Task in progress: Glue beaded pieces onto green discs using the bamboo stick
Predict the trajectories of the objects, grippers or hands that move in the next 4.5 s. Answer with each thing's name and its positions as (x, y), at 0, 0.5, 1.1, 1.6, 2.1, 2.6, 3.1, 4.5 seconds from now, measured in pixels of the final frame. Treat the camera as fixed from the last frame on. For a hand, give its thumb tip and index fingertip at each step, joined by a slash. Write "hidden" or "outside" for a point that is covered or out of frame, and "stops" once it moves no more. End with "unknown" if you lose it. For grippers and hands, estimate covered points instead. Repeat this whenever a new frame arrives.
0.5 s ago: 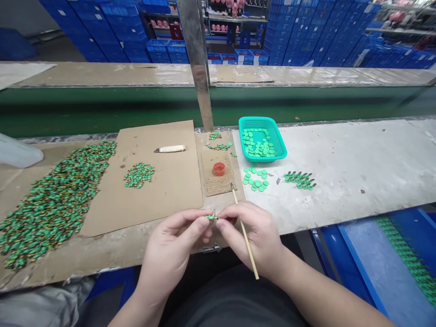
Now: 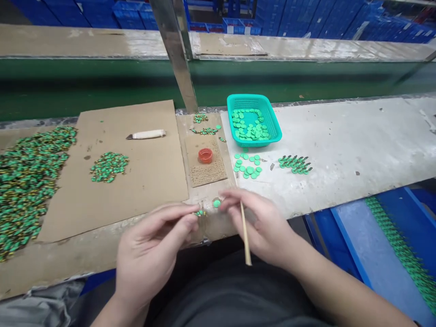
bamboo stick with needle tip: (245, 229) (250, 180) (256, 180) (255, 185) (247, 175) (239, 177) (241, 171) (262, 185)
green and gold beaded piece: (201, 213) (213, 203) (216, 202) (220, 202) (221, 205) (221, 204) (221, 203) (214, 207)
left hand: (194, 214)/(195, 212) (209, 203)/(212, 203) (212, 202)/(214, 201) (218, 205)/(220, 205) (217, 205)/(218, 203) (218, 204)/(218, 204) (217, 204)/(219, 205) (215, 202)/(210, 204)
right hand: (229, 213)/(217, 202) (246, 193)/(244, 186) (241, 194)/(240, 199) (239, 198)/(238, 204) (222, 201)/(224, 208) (218, 203)/(217, 204) (220, 195)/(224, 202) (236, 199)/(242, 205)

